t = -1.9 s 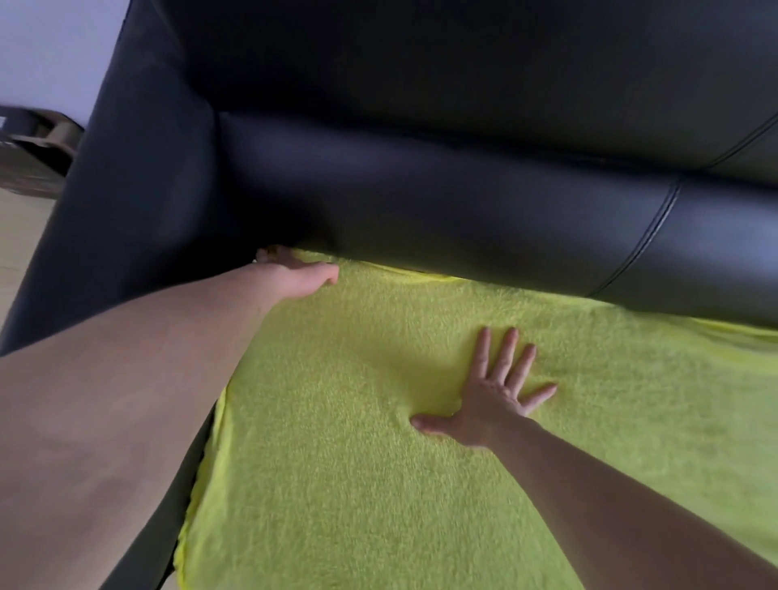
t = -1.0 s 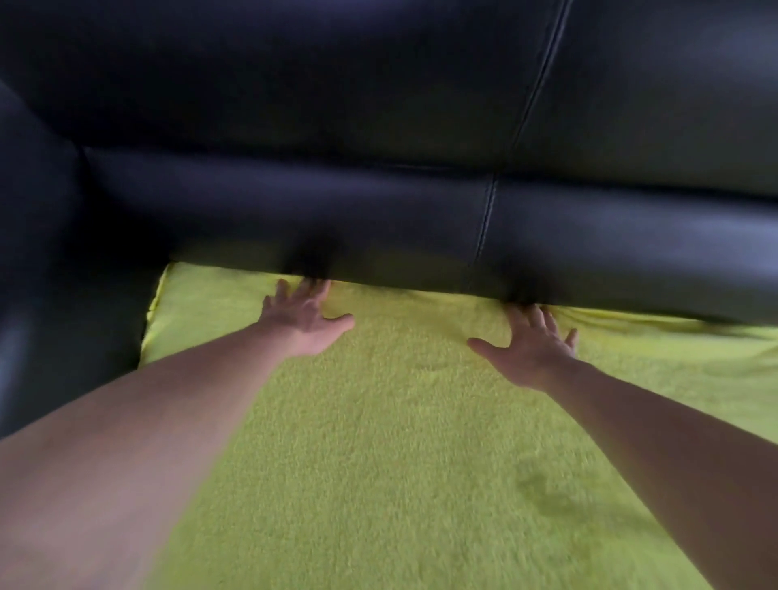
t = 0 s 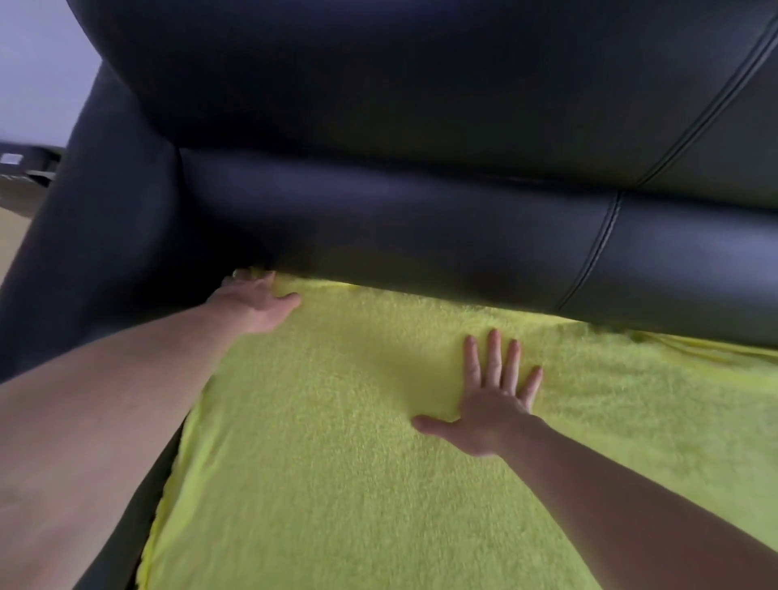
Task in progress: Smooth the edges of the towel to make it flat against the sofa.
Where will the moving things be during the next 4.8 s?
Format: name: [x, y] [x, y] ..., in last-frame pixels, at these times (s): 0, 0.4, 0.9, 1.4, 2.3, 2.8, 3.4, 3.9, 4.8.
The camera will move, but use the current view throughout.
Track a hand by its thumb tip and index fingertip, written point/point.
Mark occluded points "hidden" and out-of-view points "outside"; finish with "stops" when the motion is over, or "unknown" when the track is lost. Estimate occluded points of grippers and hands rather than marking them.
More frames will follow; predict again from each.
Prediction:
yellow-green towel: [669, 468] [652, 484] [671, 512] [722, 497] [745, 509] [740, 495] outside outside outside
left hand: [299, 290]/[269, 264] [309, 298]/[280, 273] [627, 377]/[597, 323] [719, 387]/[668, 331] [764, 411]/[742, 340] [775, 409]/[731, 341] outside/[771, 341] outside outside
right hand: [413, 421]/[475, 337] [417, 423]/[469, 336] [669, 409]/[703, 353] [769, 397]/[770, 346] [776, 403]/outside [750, 370]/[750, 338] outside outside outside

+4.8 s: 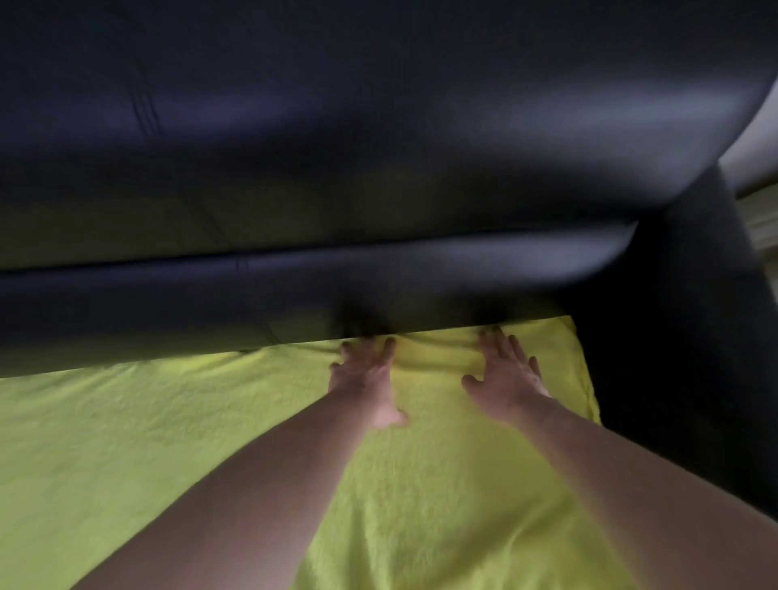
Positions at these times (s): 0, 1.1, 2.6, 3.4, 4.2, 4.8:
yellow-green towel: [146, 468] [166, 453] [165, 523] outside outside outside
left hand: [408, 416]/[391, 333] [404, 416]/[391, 332] [435, 519]/[431, 447] outside outside outside
right hand: [464, 372]/[483, 324] [509, 340]/[539, 315] [551, 522]/[601, 493] outside outside outside

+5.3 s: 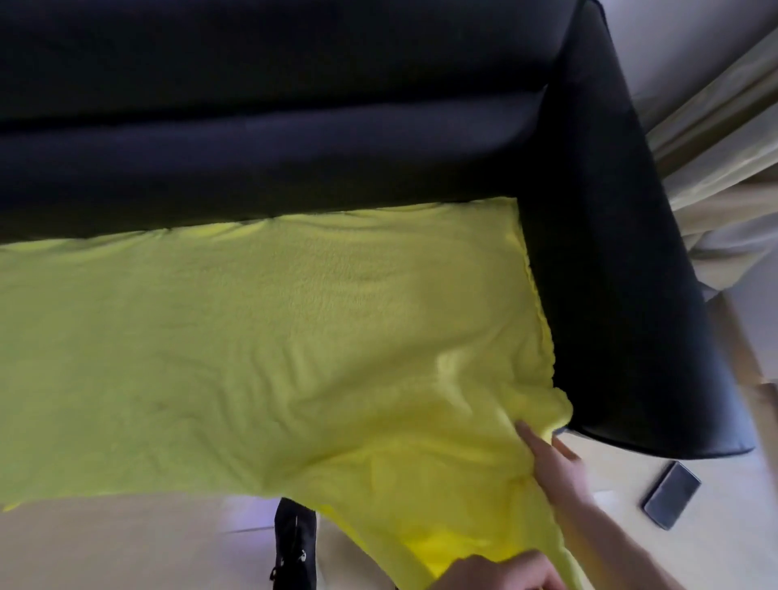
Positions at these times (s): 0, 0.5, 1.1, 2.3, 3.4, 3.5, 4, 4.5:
yellow-green towel: [140, 359] [145, 366] [157, 354] [172, 359] [165, 361] [170, 373] [185, 364] [185, 364]
right hand: [516, 424]/[524, 432] [571, 498]/[580, 483] [516, 404]/[557, 382] [501, 365]/[546, 338] [537, 469]/[540, 461] [504, 482]/[525, 466] [280, 517]/[277, 449] [30, 520]/[35, 452]

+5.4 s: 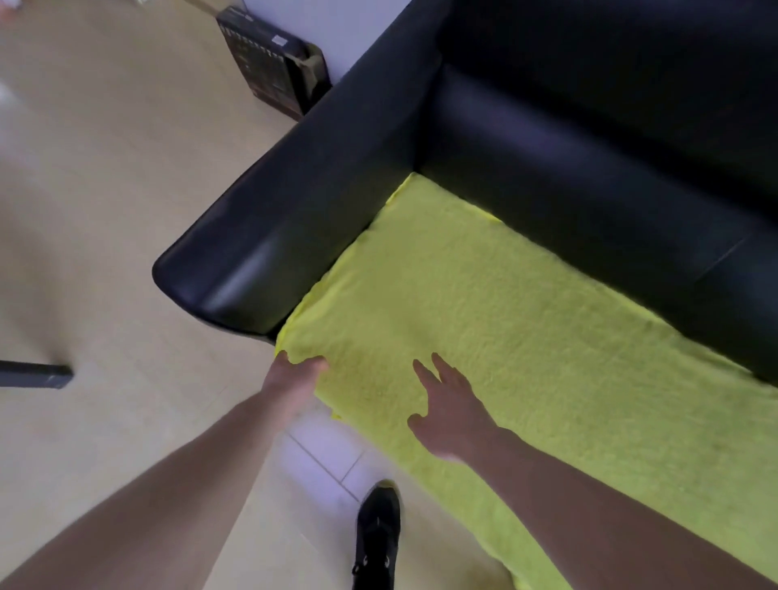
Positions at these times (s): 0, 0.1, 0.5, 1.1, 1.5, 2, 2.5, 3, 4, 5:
yellow-green towel: [656, 474] [657, 470] [647, 463] [627, 463] [596, 435] [609, 440] [632, 477] [626, 489] [719, 554] [693, 508]
left hand: [323, 362]/[288, 354] [322, 361]/[283, 352] [309, 361]/[281, 347] [291, 366]/[293, 363] [267, 367]/[267, 355] [280, 373]/[278, 356] [339, 373]/[308, 377] [323, 379]/[285, 370] [418, 436]/[389, 449] [410, 296]/[384, 253]
right hand: [410, 413]/[418, 355] [404, 412]/[411, 353] [396, 416]/[399, 351] [340, 398]/[333, 343] [335, 392]/[326, 339] [341, 401]/[332, 340] [394, 484]/[394, 421] [400, 497]/[403, 430] outside/[522, 552] [517, 424]/[572, 373]

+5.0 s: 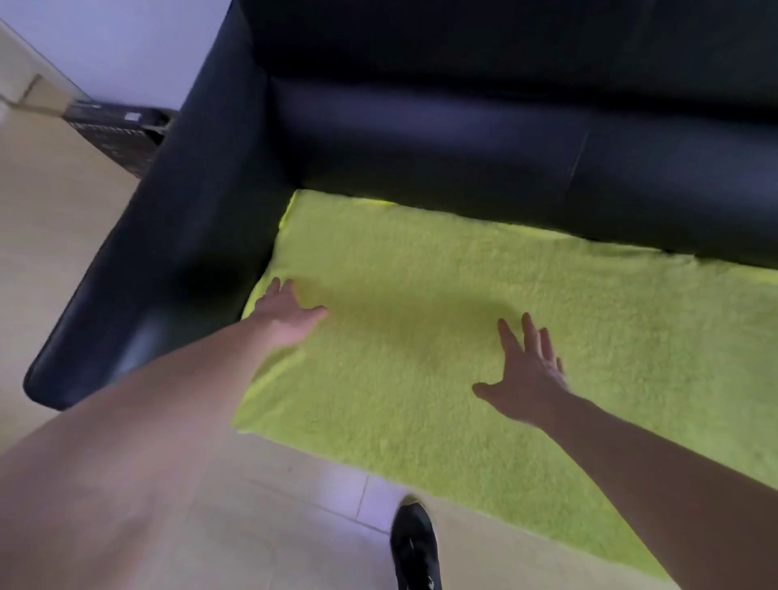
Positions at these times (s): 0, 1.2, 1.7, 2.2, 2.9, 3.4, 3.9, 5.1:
yellow-green towel: [669, 395] [629, 335] [651, 367] [667, 396] [664, 390] [642, 386] [693, 389] outside
left hand: [325, 306]/[288, 275] [344, 244]/[292, 234] [364, 229]/[332, 196] [401, 244]/[400, 210] [662, 297]/[638, 244] [651, 302]/[633, 244] outside outside
right hand: [469, 387]/[502, 316] [424, 398]/[506, 323] [426, 397]/[503, 324] [434, 406]/[501, 322] [727, 298]/[756, 267] [714, 297]/[739, 261] outside outside

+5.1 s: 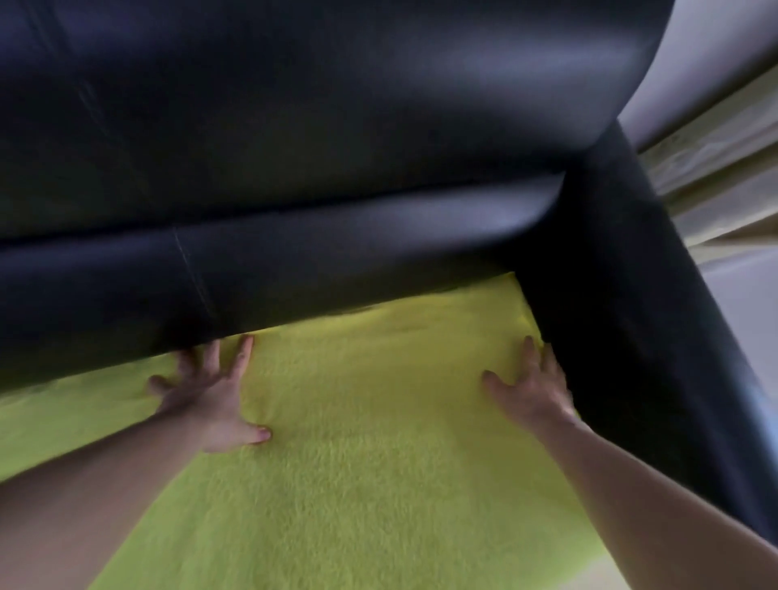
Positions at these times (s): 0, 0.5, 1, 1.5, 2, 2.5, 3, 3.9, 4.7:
yellow-green towel: [134, 535] [166, 506] [157, 507] [156, 527] [135, 546] outside outside outside outside
left hand: [276, 431]/[245, 326] [279, 429]/[249, 324] [280, 430]/[246, 323] [280, 434]/[251, 326] [280, 438]/[253, 330] [184, 582]/[157, 497] outside outside outside
right hand: [484, 373]/[532, 338] [497, 369]/[546, 353] [405, 325]/[429, 289] [503, 426]/[549, 396] [546, 454]/[593, 447] [461, 584]/[520, 550] outside/[372, 589] outside outside

